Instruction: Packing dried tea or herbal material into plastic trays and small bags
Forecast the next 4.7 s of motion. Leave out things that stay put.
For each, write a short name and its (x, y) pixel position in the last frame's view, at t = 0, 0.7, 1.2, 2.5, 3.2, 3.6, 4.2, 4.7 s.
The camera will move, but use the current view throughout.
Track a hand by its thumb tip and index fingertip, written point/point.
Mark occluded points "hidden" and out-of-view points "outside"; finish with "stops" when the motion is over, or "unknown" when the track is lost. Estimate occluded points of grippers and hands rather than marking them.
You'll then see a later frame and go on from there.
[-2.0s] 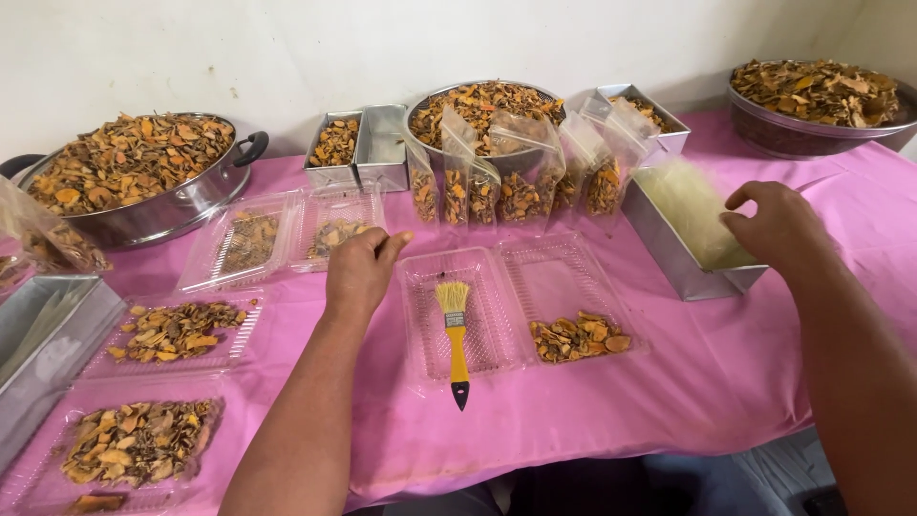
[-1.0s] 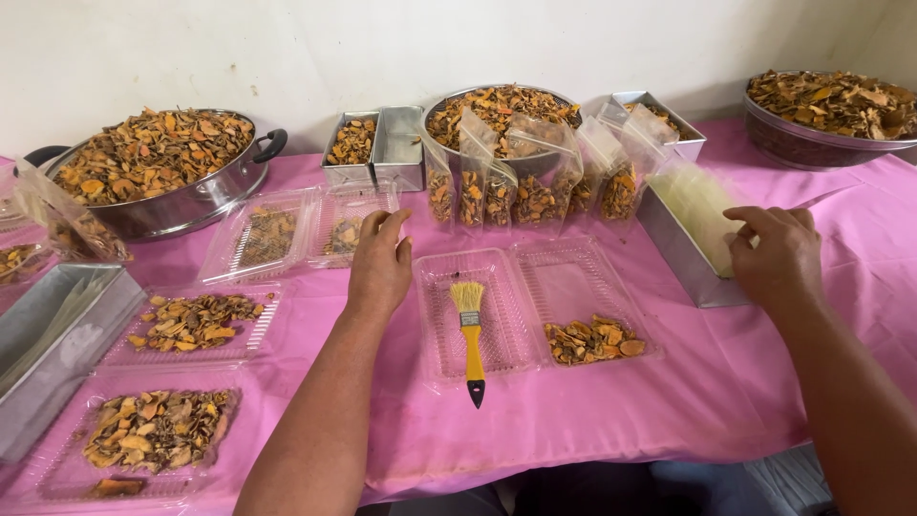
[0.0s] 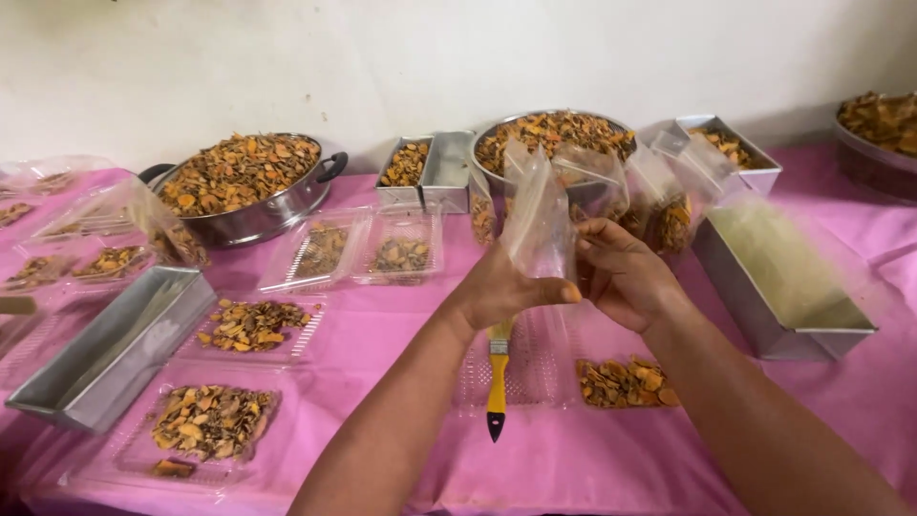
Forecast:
small clear zip bag: (542, 222) (562, 260) (563, 266) (568, 298) (579, 272) (582, 283) (583, 262) (583, 263)
left hand: (584, 309)/(561, 205) (591, 341)/(548, 198) (596, 346)/(554, 204) (575, 343)/(593, 239) (565, 344)/(552, 213) (564, 348)/(548, 217) (520, 257)/(516, 239) (511, 249)/(517, 234)
right hand: (581, 241)/(576, 231) (606, 251)/(576, 226) (589, 262)/(572, 244) (554, 293)/(551, 271) (591, 271)/(576, 249) (591, 278)/(568, 239) (591, 258)/(576, 246) (595, 262)/(583, 242)

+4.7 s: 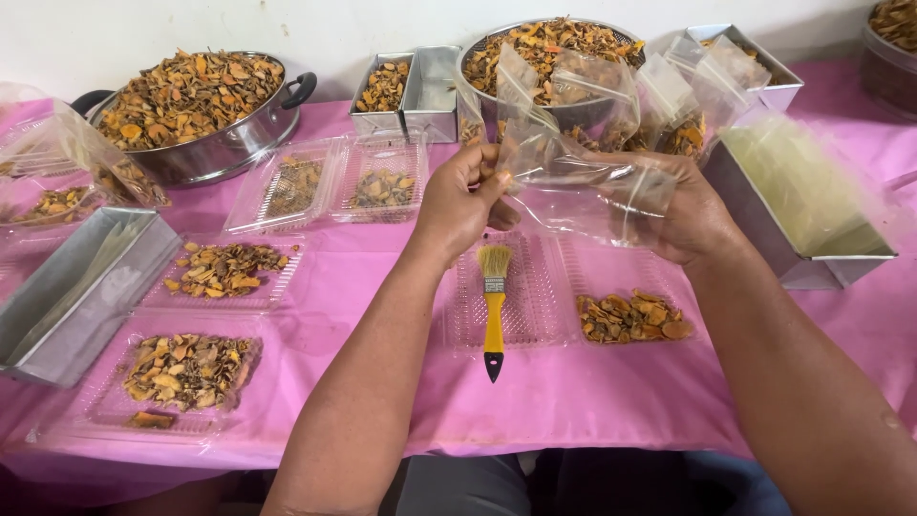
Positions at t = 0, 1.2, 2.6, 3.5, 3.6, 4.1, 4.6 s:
small clear zip bag: (587, 189) (558, 222) (557, 225) (557, 227) (558, 228) (566, 236) (567, 239)
bunch of dried orange herb slices: (632, 317) (632, 317) (609, 310) (618, 279) (616, 279) (605, 240) (576, 239)
left hand: (506, 174)/(513, 157) (549, 260)/(558, 186) (559, 270)/(559, 164) (565, 274)/(556, 167) (567, 279)/(556, 168) (569, 286)/(569, 192) (576, 283)/(572, 201)
right hand: (602, 187)/(589, 164) (579, 217)/(568, 207) (624, 315)/(593, 290) (620, 278)/(603, 255) (621, 285)/(601, 262) (590, 254)/(586, 216) (589, 230)/(589, 219)

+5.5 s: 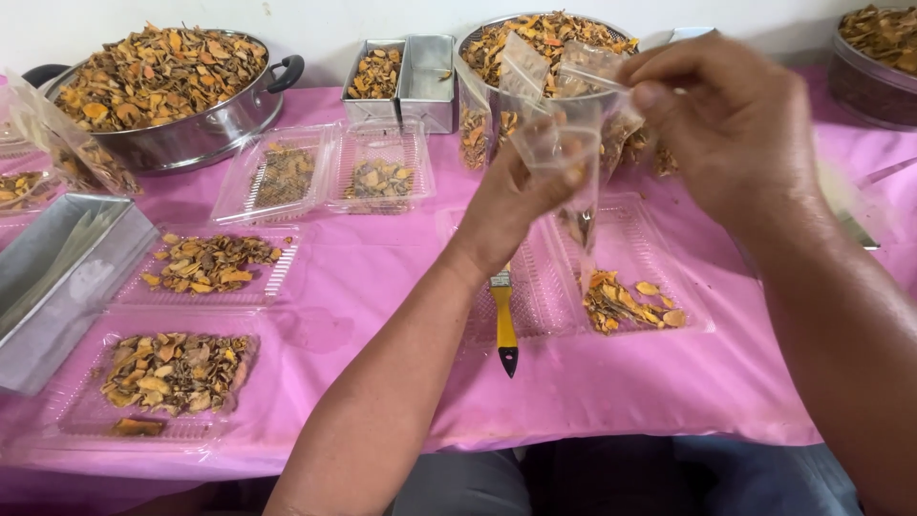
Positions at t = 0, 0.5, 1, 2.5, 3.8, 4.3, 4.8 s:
small clear zip bag: (570, 172) (567, 171) (577, 175) (592, 194) (583, 191) (598, 197) (588, 221)
bunch of dried orange herb slices: (577, 226) (586, 216) hidden (623, 167) hidden (595, 216) (583, 246)
left hand: (579, 171)/(562, 116) (579, 166)/(559, 118) (612, 233)/(566, 118) (619, 240)/(581, 137) (628, 228)/(600, 144) (577, 181)/(576, 150) (578, 184)/(598, 172)
right hand: (633, 90)/(632, 83) (578, 267)/(590, 128) (622, 297)/(594, 241) (609, 169)/(625, 130) (594, 225)/(623, 239) (647, 143)/(632, 161) (608, 226)/(577, 236)

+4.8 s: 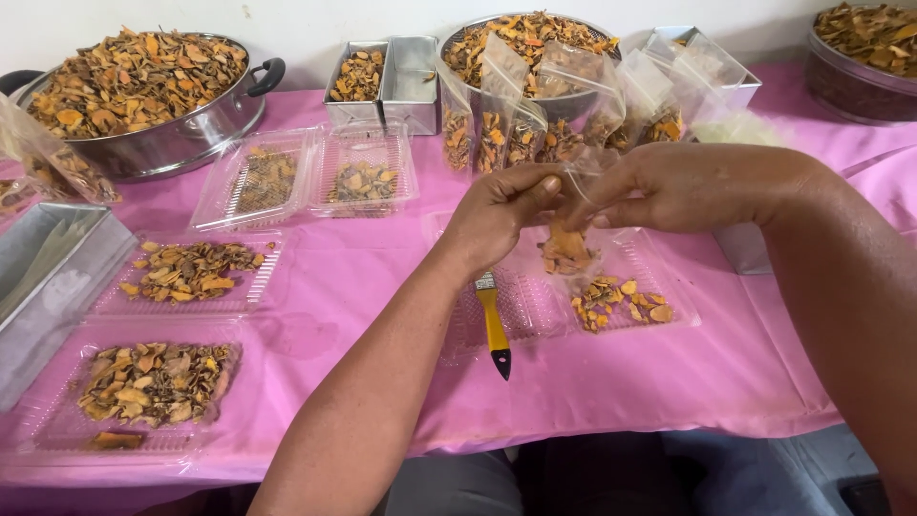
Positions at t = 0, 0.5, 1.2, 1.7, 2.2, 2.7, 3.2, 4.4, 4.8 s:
small clear zip bag: (570, 222) (559, 222) (565, 231) (569, 233) (564, 201) (562, 191) (553, 201) (564, 206) (586, 194)
bunch of dried orange herb slices: (566, 248) (551, 245) (546, 257) (547, 260) (547, 222) hidden hidden (608, 270) (626, 149)
left hand: (559, 185)/(579, 173) (551, 179)/(571, 161) (569, 189)/(589, 172) (568, 194)/(589, 176) (609, 264)/(545, 108) (597, 270)/(548, 126) (569, 236)/(540, 146) (567, 250)/(556, 149) (609, 246)/(570, 138)
right hand: (590, 227)/(560, 238) (594, 229)/(596, 235) (591, 259)/(553, 244) (593, 257)/(548, 251) (571, 193)/(564, 207) (570, 214)/(544, 221) (588, 195)/(559, 184) (598, 272)/(590, 243) (634, 155)/(644, 123)

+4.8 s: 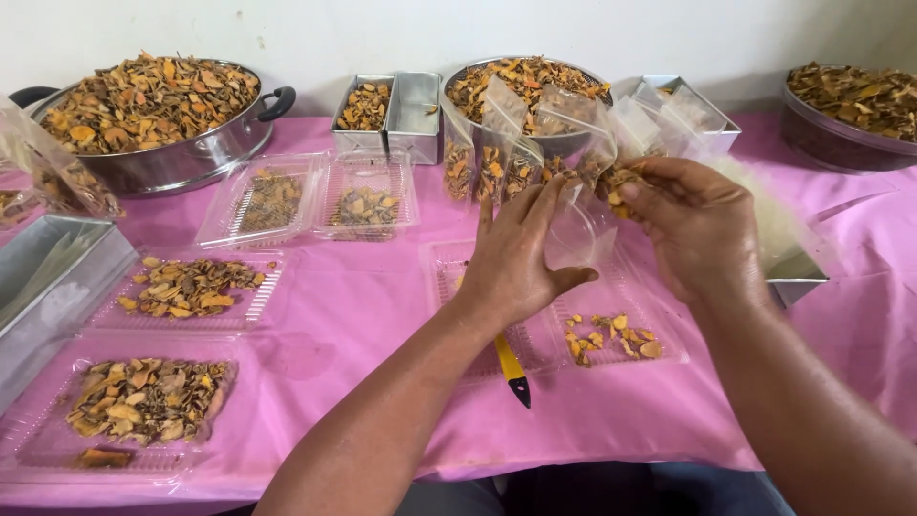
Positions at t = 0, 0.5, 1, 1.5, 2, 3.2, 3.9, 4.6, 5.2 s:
small clear zip bag: (579, 229) (569, 221) (534, 206) (538, 215) (539, 207) (546, 208) (558, 220) (564, 223) (561, 235)
bunch of dried orange herb slices: (616, 189) (580, 203) (555, 235) (530, 266) (525, 259) hidden hidden hidden hidden
left hand: (599, 279)/(565, 177) (606, 269)/(557, 179) (528, 192)/(524, 148) (576, 230)/(526, 154) (577, 233)/(520, 152) (582, 239)/(528, 155) (574, 259)/(537, 162) (573, 266)/(551, 169) (582, 274)/(551, 180)
right hand: (623, 195)/(633, 167) (580, 211)/(588, 180) (641, 189)/(635, 168) (604, 319)/(584, 304) (636, 322)/(625, 331) (562, 362)/(558, 354) (588, 340)/(558, 313) (582, 319)/(570, 315) (561, 213)/(553, 200)

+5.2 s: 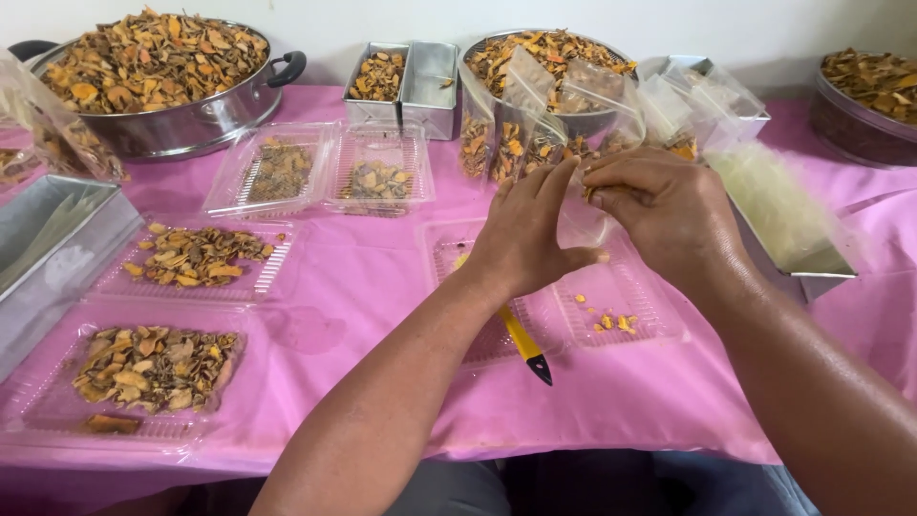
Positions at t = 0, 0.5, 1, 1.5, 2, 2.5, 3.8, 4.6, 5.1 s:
small clear zip bag: (585, 218) (584, 198) (554, 190) (561, 190) (559, 192) (560, 193) (570, 198) stops
bunch of dried orange herb slices: hidden (571, 233) (552, 239) (551, 245) stops
left hand: (604, 259)/(577, 160) (608, 252)/(569, 152) (588, 190)/(539, 119) (600, 205)/(545, 128) (598, 204)/(546, 124) (600, 207)/(548, 128) (608, 220)/(558, 132) stops
right hand: (589, 193)/(582, 180) (633, 164)/(616, 151) (600, 324)/(581, 312) (633, 315)/(616, 313) (636, 325)/(607, 329) (622, 315)/(607, 315) (615, 247)/(599, 247) (662, 324)/(597, 322) (644, 323)/(600, 335)

